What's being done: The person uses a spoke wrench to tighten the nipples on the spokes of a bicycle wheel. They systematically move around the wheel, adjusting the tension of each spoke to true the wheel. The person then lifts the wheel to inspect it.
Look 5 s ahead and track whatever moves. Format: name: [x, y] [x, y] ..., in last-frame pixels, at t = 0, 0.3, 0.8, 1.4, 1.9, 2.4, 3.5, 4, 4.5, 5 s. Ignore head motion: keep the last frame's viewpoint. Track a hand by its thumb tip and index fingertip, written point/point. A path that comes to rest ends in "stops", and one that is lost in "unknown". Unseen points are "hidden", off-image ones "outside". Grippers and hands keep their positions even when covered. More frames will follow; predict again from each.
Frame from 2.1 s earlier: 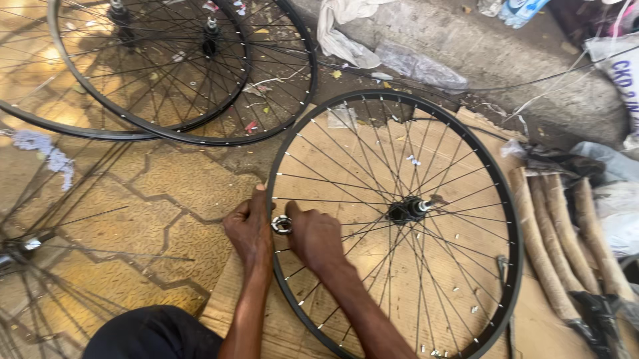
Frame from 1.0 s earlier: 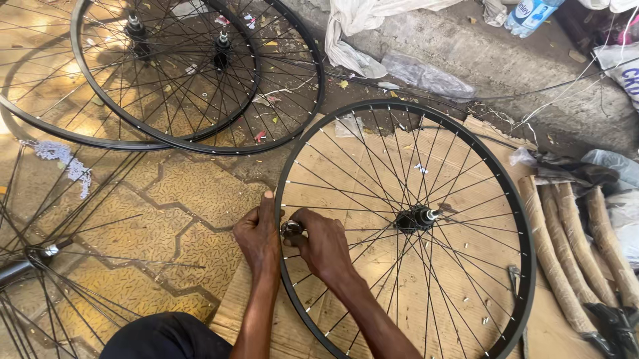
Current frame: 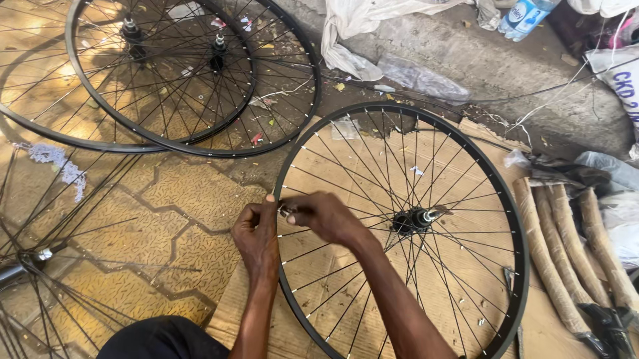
round metal spoke wrench: [287, 209] [287, 213] [289, 210] [290, 213] [289, 214] [287, 215] [299, 230] [292, 233] stops
right hand: [287, 219]/[278, 204] [286, 231]/[291, 208] [283, 222]/[285, 208] [289, 222]/[289, 211] [292, 221]/[293, 214] [290, 217]/[293, 212] [298, 245]/[294, 220] [288, 254]/[295, 228] [288, 251]/[295, 231] [287, 250]/[292, 232]

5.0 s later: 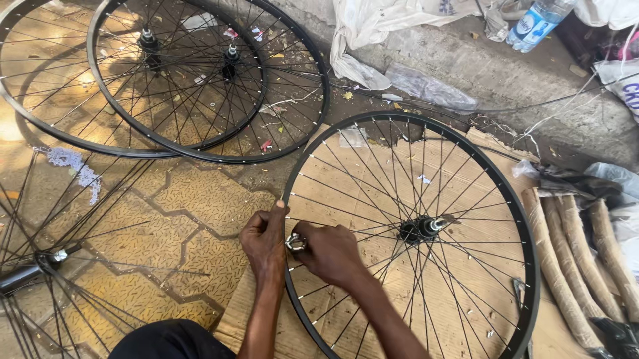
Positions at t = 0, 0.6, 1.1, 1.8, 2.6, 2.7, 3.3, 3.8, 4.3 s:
round metal spoke wrench: [296, 241] [296, 242] [305, 239] [291, 232] [300, 218] [297, 219] [297, 216] [304, 219] [297, 216]
right hand: [295, 256]/[300, 238] [296, 261]/[299, 236] [304, 255]/[309, 244] [298, 238]/[302, 234] [298, 229]/[302, 216] [295, 227]/[305, 221] [294, 237]/[301, 216] [301, 231]/[307, 220] [294, 230]/[302, 224]

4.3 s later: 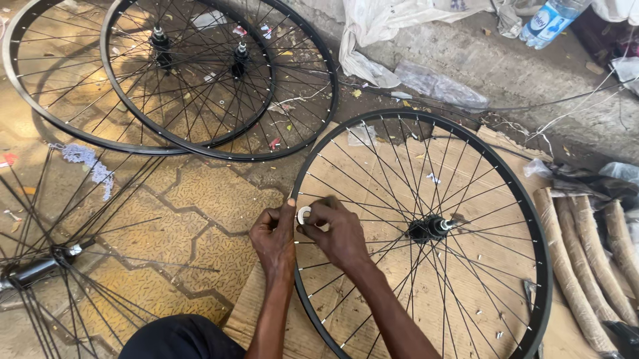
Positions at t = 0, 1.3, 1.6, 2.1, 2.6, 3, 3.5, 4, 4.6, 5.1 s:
round metal spoke wrench: [306, 215] [307, 242] [305, 243] [305, 241] [306, 243] [302, 241] [315, 205] [308, 212] stops
left hand: [289, 201]/[290, 225] [286, 199]/[296, 232] [288, 199]/[296, 228] [289, 200]/[296, 227] [287, 200]/[294, 231] [287, 200]/[296, 230] [286, 200]/[292, 214] [291, 201]/[296, 213] [290, 202]/[296, 217] [290, 201]/[295, 219]
right hand: [302, 230]/[311, 224] [312, 249]/[305, 231] [307, 253]/[313, 241] [313, 241]/[319, 231] [300, 252]/[307, 249] [306, 257]/[307, 250] [317, 217]/[317, 192] [300, 227]/[307, 213] stops

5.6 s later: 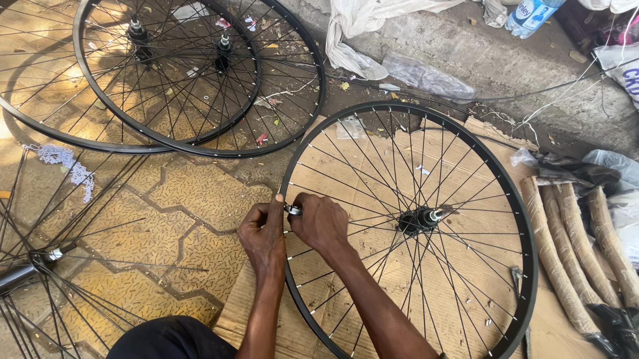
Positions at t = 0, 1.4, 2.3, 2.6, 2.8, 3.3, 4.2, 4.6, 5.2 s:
round metal spoke wrench: [294, 210] [293, 229] [292, 232] [293, 232] [297, 230] [295, 229] [304, 208] [297, 208] [292, 208]
left hand: [278, 197]/[283, 214] [276, 196]/[275, 234] [275, 195]/[272, 232] [277, 196]/[274, 233] [277, 196]/[275, 231] [276, 196]/[276, 232] [277, 196]/[283, 209] stops
right hand: [297, 219]/[300, 212] [290, 240]/[300, 234] [289, 237]/[293, 231] [299, 234]/[302, 224] [295, 243]/[300, 232] [301, 228]/[302, 228] [302, 219]/[304, 195] [299, 212]/[301, 206] [288, 229]/[295, 205]

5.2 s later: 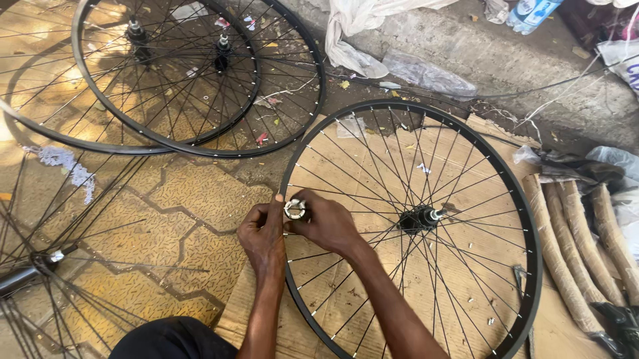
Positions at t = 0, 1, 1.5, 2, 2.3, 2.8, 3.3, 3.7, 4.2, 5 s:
round metal spoke wrench: [295, 208] [291, 210] [298, 235] [296, 234] [295, 235] [294, 234] [304, 202] [295, 205] stops
right hand: [291, 230]/[297, 205] [298, 222]/[299, 218] [304, 247]/[299, 232] [295, 252]/[301, 233] [300, 240]/[310, 222] [290, 244]/[297, 238] [306, 216]/[308, 200] [297, 215]/[288, 195] [292, 212]/[305, 211] [287, 210]/[302, 208]

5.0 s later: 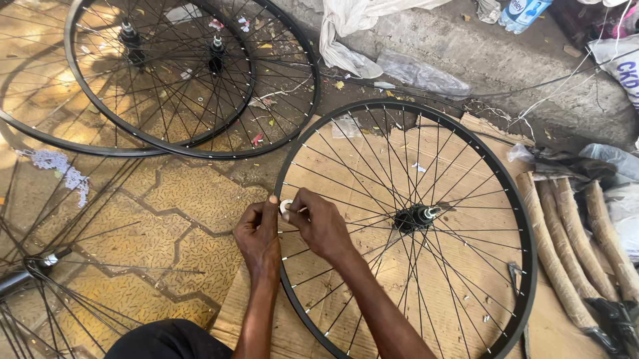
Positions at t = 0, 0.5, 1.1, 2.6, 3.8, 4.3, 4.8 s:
right hand: [279, 211]/[294, 208] [286, 212]/[297, 209] [286, 224]/[291, 202] [283, 218]/[291, 199] [286, 215]/[292, 209] [284, 218]/[293, 202] [291, 215]/[295, 201]

